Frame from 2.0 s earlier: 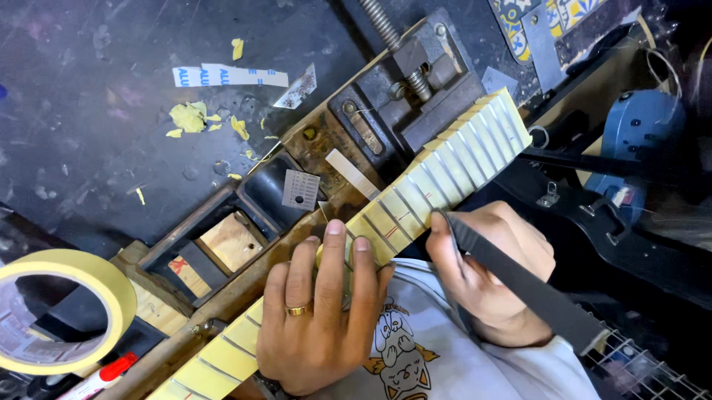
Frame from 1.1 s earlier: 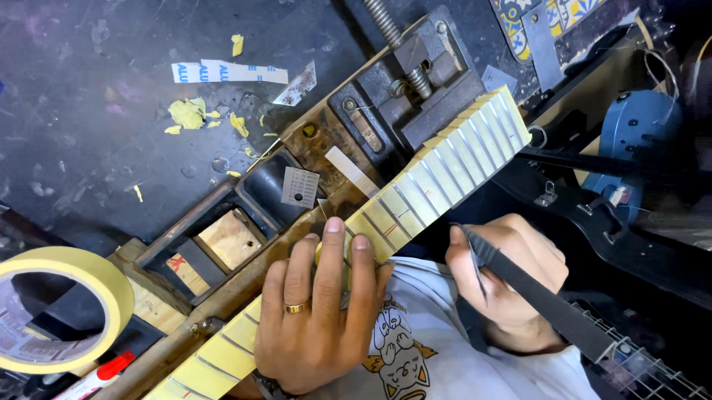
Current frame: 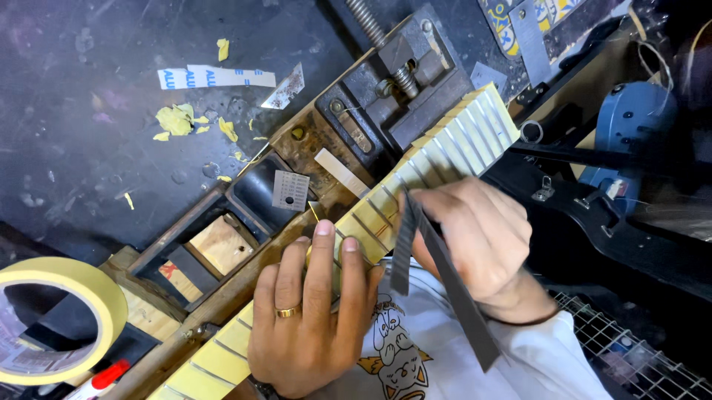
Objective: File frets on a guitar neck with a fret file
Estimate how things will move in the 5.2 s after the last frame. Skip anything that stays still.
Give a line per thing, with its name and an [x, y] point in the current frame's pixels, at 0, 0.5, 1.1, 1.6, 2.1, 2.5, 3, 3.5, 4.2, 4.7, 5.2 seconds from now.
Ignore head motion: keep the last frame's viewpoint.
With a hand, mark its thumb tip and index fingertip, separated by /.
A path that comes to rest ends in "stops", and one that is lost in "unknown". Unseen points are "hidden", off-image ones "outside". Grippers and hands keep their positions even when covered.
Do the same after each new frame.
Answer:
fret file wrapped in dark sandpaper: [451, 278] [491, 306] [481, 284] [521, 294] [505, 268] [532, 252] [558, 267] [521, 276] [471, 217] [497, 226] [515, 218]
left hand: [383, 275]/[353, 243] [391, 275]/[357, 245] [389, 275]/[355, 245] [389, 277]/[356, 245] [389, 279]/[357, 249] [390, 278]/[356, 247] [391, 275]/[357, 239] [390, 274]/[358, 240] [388, 270]/[357, 238] [390, 267]/[359, 236] [398, 273]/[361, 236]
right hand: [418, 222]/[413, 199] [426, 228]/[430, 238] [420, 216]/[425, 220] [429, 224]/[443, 233] [414, 211]/[429, 214] [423, 212]/[443, 224] [458, 224]/[472, 233] [445, 227]/[447, 229] [405, 192]/[422, 190] [418, 203]/[434, 199] [427, 202]/[437, 199]

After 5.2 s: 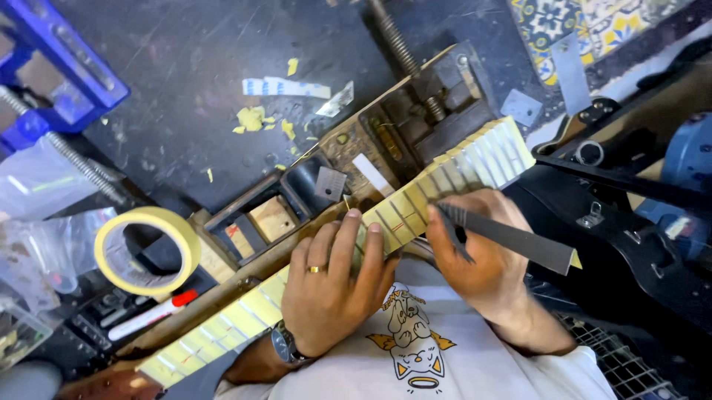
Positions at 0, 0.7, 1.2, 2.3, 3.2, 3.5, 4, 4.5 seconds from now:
fret file wrapped in dark sandpaper: [506, 233] [487, 202] [489, 233] [508, 270] [479, 286] [486, 272] [462, 274] [415, 224]
left hand: [401, 262]/[376, 228] [382, 249]/[374, 228] [385, 249]/[374, 227] [394, 251]/[376, 228] [397, 248]/[375, 227] [397, 250]/[376, 226] [399, 252]/[376, 227] [387, 248]/[373, 228]
right hand: [434, 209]/[444, 208] [412, 185]/[429, 190] [420, 198]/[435, 205] [441, 222]/[452, 250] [433, 224]/[443, 223] [426, 215]/[437, 221] [427, 218]/[438, 218] [432, 183]/[417, 187]

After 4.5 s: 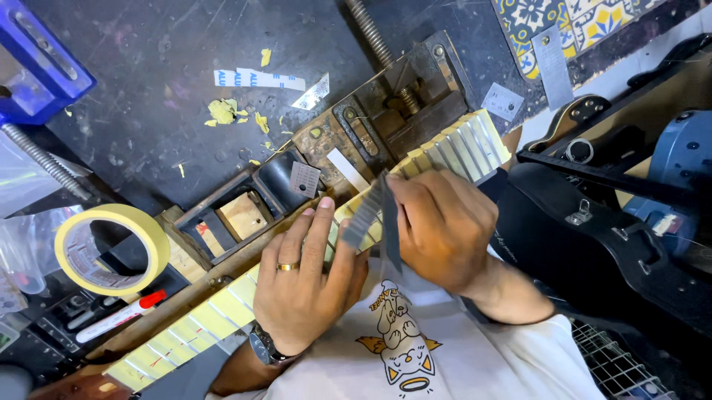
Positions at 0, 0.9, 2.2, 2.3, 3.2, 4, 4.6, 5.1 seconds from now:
fret file wrapped in dark sandpaper: [389, 222] [393, 226] [524, 261] [515, 252] [515, 241] [504, 247] [495, 229] [457, 195]
left hand: [361, 247]/[347, 227] [364, 252]/[347, 228] [368, 249]/[349, 226] [370, 252]/[348, 225] [366, 249]/[347, 227] [371, 255]/[348, 226] stops
right hand: [406, 180]/[391, 185] [401, 183]/[393, 187] [432, 232]/[441, 221] [425, 225]/[434, 222] [428, 221]/[436, 220] [419, 224]/[428, 225] [410, 212]/[421, 215] [394, 180]/[400, 193]

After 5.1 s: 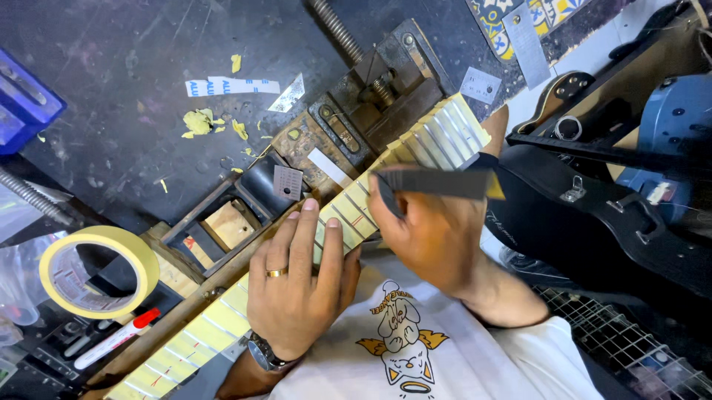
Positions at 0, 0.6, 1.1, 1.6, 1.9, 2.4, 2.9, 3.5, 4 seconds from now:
fret file wrapped in dark sandpaper: [438, 182] [479, 235] [458, 221] [505, 260] [466, 257] [425, 237] [438, 271] [380, 192] [419, 249]
right hand: [373, 173]/[381, 186] [405, 215]/[412, 210] [390, 199]/[399, 198] [430, 232]/[432, 221] [408, 217]/[413, 216] [375, 213]/[385, 209] [403, 216]/[409, 212] [375, 174]/[375, 170] [395, 199]/[393, 195]

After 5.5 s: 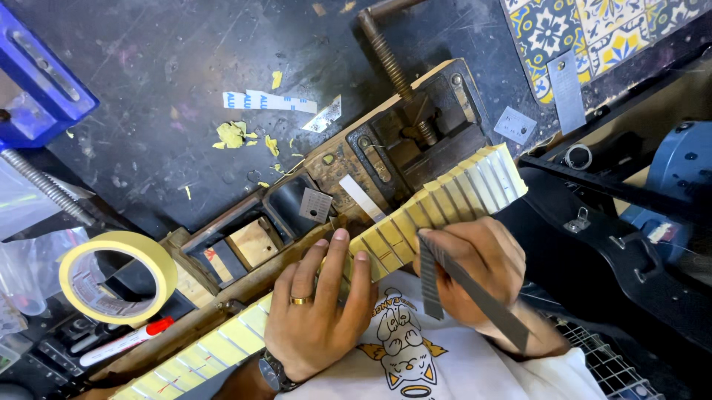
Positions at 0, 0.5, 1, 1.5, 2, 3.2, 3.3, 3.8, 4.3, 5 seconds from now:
fret file wrapped in dark sandpaper: [474, 290] [422, 258] [397, 269] [526, 294] [517, 293] [487, 272] [510, 308] [509, 299] [510, 281] [495, 282]
left hand: [376, 276]/[363, 258] [372, 282]/[363, 261] [368, 298]/[362, 263] [375, 280]/[363, 258] [375, 279]/[362, 256] [383, 285]/[363, 258] [382, 282]/[365, 257] [380, 286]/[360, 260] [381, 294]/[360, 263] [377, 305]/[361, 267]
right hand: [416, 240]/[424, 235] [414, 242]/[412, 216] [423, 231]/[414, 229] [439, 263]/[447, 259] [433, 261]/[443, 257] [420, 237]/[425, 238] [437, 281]/[448, 273] [426, 257]/[441, 264] [423, 240]/[442, 268] [417, 233]/[434, 255]

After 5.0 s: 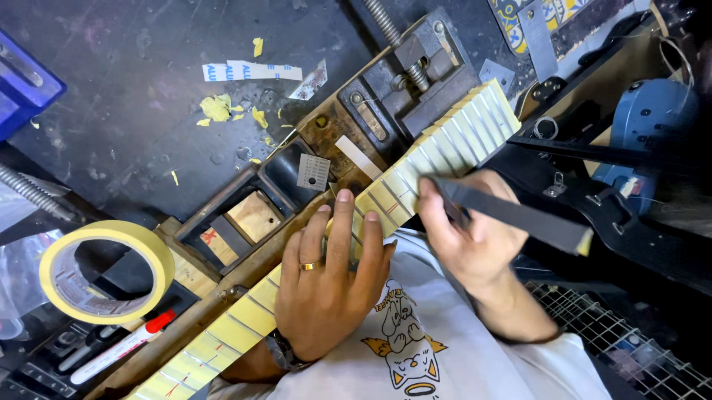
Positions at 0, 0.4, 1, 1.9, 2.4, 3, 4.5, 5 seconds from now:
fret file wrapped in dark sandpaper: [507, 212] [503, 192] [521, 216] [538, 266] [459, 280] [461, 230] [511, 216] [487, 182]
right hand: [423, 178]/[443, 199] [418, 169]/[438, 188] [434, 184]/[449, 204] [452, 217]/[466, 223] [424, 218]/[435, 210] [419, 176]/[423, 203] [428, 177]/[451, 215] [408, 157]/[440, 189]

